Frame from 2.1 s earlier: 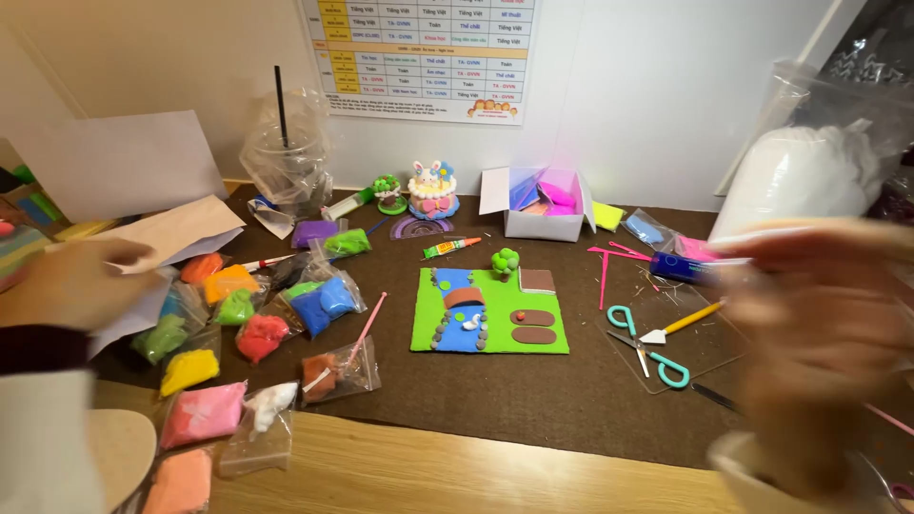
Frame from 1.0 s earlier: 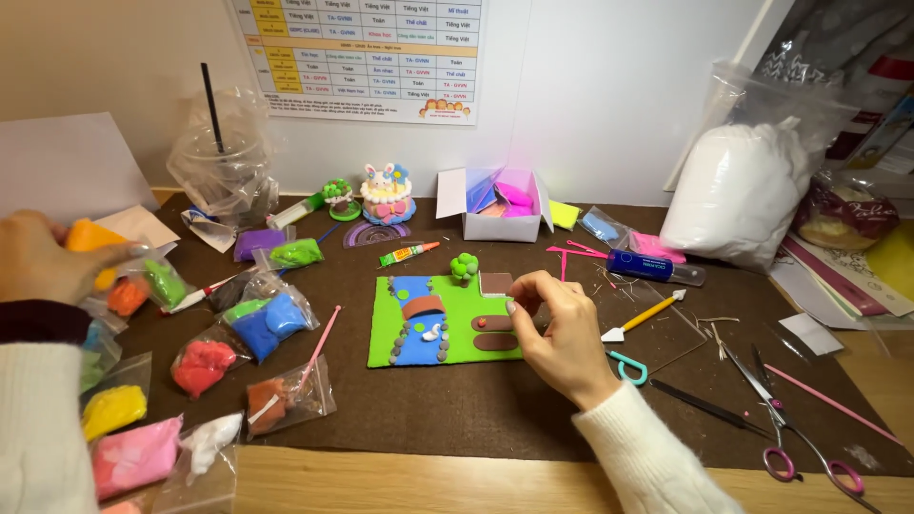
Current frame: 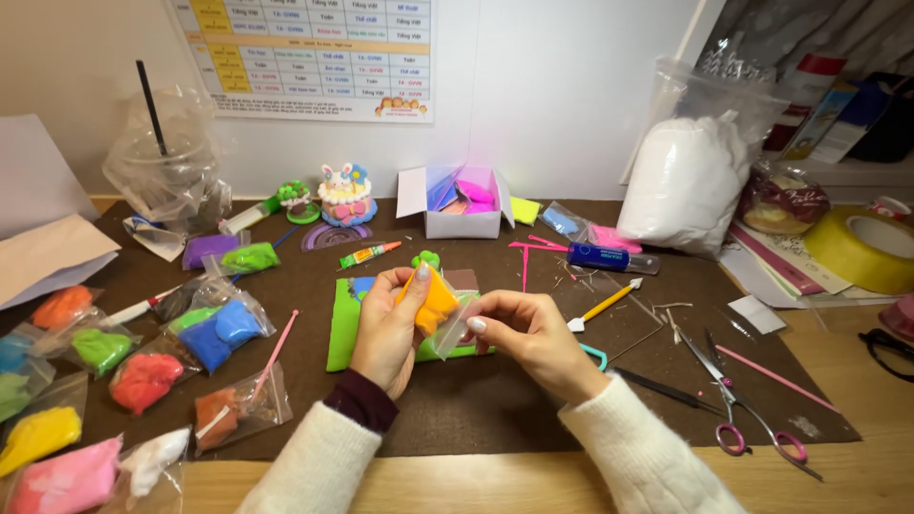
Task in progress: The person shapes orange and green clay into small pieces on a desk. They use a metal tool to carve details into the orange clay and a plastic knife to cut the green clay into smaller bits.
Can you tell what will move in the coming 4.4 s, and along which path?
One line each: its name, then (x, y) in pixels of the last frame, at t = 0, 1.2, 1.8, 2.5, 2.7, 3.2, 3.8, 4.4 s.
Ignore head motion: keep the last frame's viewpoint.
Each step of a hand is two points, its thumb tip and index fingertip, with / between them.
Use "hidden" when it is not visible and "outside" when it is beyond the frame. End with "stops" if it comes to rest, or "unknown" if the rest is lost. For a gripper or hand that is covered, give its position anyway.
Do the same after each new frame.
bag of orange clay: (434, 306) (443, 298) (487, 367) (499, 356) (472, 355) (478, 347) (470, 356) (477, 357)
left hand: (422, 271)/(415, 277) (435, 276)/(424, 271) (488, 324)/(482, 366) (477, 319)/(460, 359) (462, 319)/(433, 357) (496, 382)/(472, 352) (459, 387)/(478, 290) (472, 387)/(491, 288)
right hand: (469, 322)/(461, 317) (470, 319)/(467, 333) (477, 341)/(477, 363) (498, 319)/(511, 337) (480, 329)/(494, 348) (496, 333)/(502, 322) (481, 340)/(476, 333) (503, 336)/(493, 342)

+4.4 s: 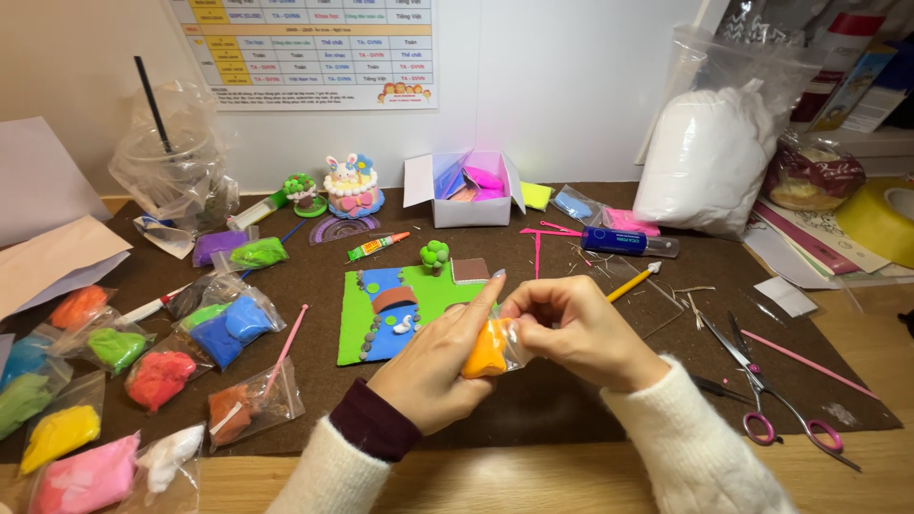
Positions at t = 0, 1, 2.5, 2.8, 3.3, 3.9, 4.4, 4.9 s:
bag of orange clay: (490, 348) (272, 347) stops
left hand: (486, 379)/(503, 276) (443, 310)/(418, 303) (485, 305)/(490, 327) (481, 308)/(497, 298) (473, 291)/(489, 308) (517, 326)/(522, 306) (425, 308)/(438, 243) (369, 260)/(450, 226)
right hand: (516, 326)/(507, 332) (511, 286)/(500, 310) (484, 324)/(464, 308) (483, 318)/(463, 297) (496, 299)/(482, 285) (525, 259)/(492, 232) (405, 389)/(408, 287) (415, 295)/(415, 226)

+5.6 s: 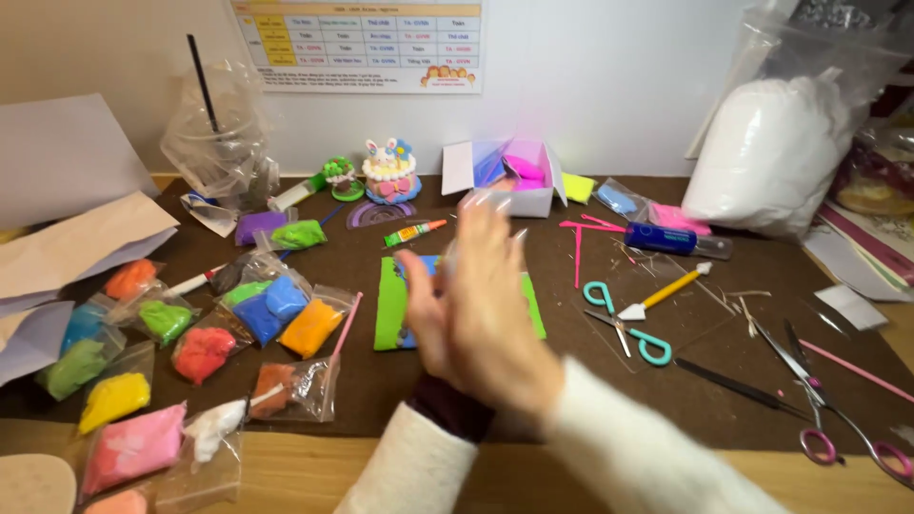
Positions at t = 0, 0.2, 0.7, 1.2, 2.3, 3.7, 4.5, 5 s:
small orange clay piece: hidden (475, 305) (459, 300) (455, 300) (532, 271) (516, 288) (501, 281) (509, 291)
left hand: (401, 222)/(481, 208) (386, 255)/(484, 223) (372, 254)/(466, 200) (361, 255)/(462, 207) (494, 262)/(530, 247) (511, 293)/(528, 280) (504, 292)/(516, 269) (521, 307)/(514, 258)
right hand: (406, 292)/(479, 212) (522, 193)/(487, 171) (467, 359)/(459, 282) (491, 333)/(473, 273) (543, 279)/(520, 286) (524, 300)/(521, 315) (544, 289)/(536, 258) (531, 317)/(509, 273)

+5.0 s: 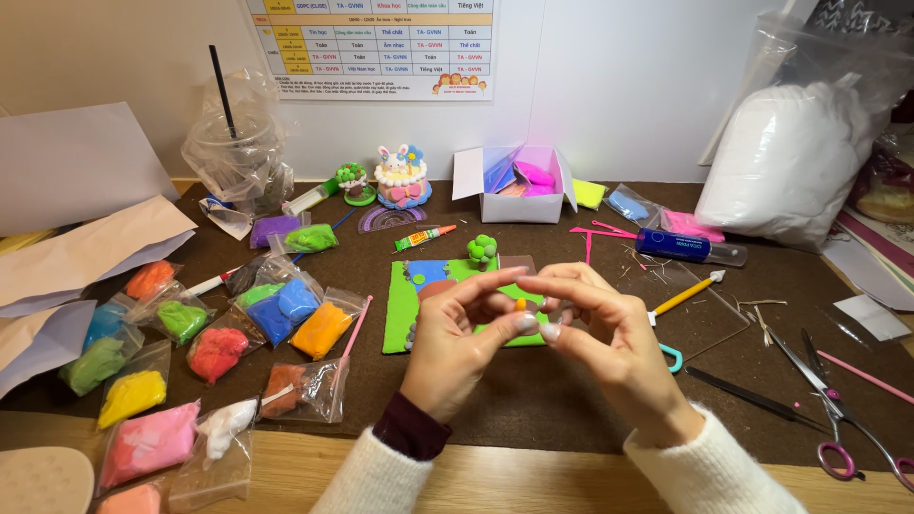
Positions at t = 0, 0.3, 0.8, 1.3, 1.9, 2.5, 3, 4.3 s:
small orange clay piece: (520, 304) (523, 303) (528, 300) (527, 304) (465, 314) (468, 321) hidden (508, 307)
left hand: (532, 321)/(525, 272) (528, 325)/(530, 291) (521, 300)/(523, 311) (511, 289)/(531, 313) (416, 270)/(490, 242) (405, 268)/(495, 246) (505, 314)/(518, 322) (499, 308)/(503, 309)
right hand: (541, 331)/(520, 286) (528, 320)/(526, 313) (544, 309)/(536, 284) (532, 314)/(526, 304) (467, 367)/(469, 292) (476, 338)/(463, 313) (510, 319)/(506, 313) (527, 312)/(522, 311)

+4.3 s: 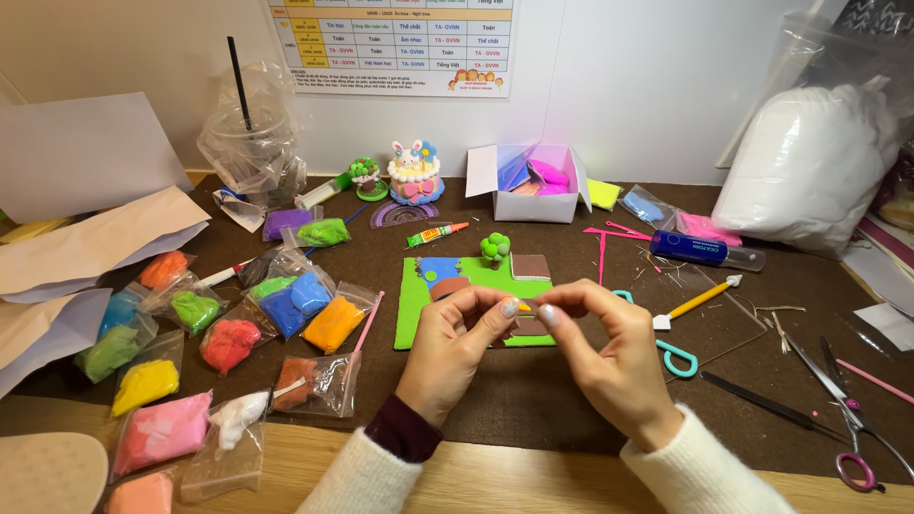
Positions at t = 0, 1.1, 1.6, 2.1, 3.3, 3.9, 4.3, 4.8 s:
bag of orange clay: (334, 323) (334, 323) (347, 309) (433, 314) (437, 343) (436, 325) (448, 343) (453, 368)
left hand: (514, 307)/(517, 308) (467, 295)/(474, 292) (381, 329)/(329, 304) (452, 343)/(437, 301) (454, 291)/(452, 310) (444, 284)/(444, 306) (464, 298)/(463, 317) (464, 306)/(465, 329)
right hand: (543, 311)/(537, 310) (555, 309)/(549, 310) (516, 345)/(507, 341) (470, 303)/(465, 295) (462, 325)/(464, 316) (465, 318)/(470, 322) (468, 318)/(475, 329) (468, 322)/(480, 336)

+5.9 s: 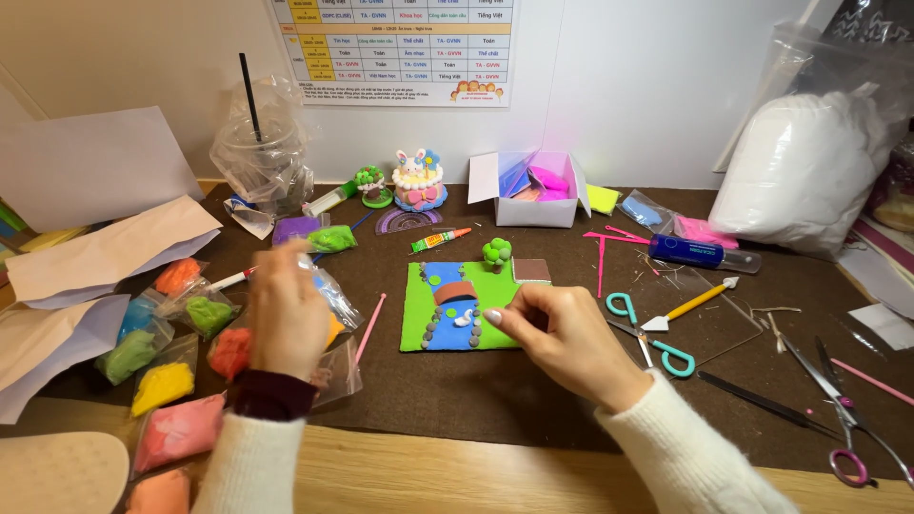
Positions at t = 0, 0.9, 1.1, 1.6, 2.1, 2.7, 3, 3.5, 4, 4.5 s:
bag of orange clay: (330, 327) (312, 331) stops
small orange clay piece: hidden hidden hidden hidden hidden (462, 308) (459, 313) (455, 319) (446, 323) (450, 313)
left hand: (300, 274)/(308, 248) (520, 276)/(526, 265) (507, 272)/(510, 278) (508, 274)/(506, 262) (516, 274)/(527, 245) (384, 242)/(470, 220) (375, 241)/(463, 216) (385, 246)/(468, 214) (383, 248)/(464, 218) (382, 254)/(467, 227)
right hand: (492, 316)/(514, 332) (546, 290)/(526, 254) (542, 291)/(522, 255) (529, 294)/(517, 257) (523, 283)/(522, 274) (467, 355)/(458, 293) (475, 365)/(458, 308) (465, 375)/(454, 312) (457, 392)/(444, 325) (467, 350)/(448, 299)

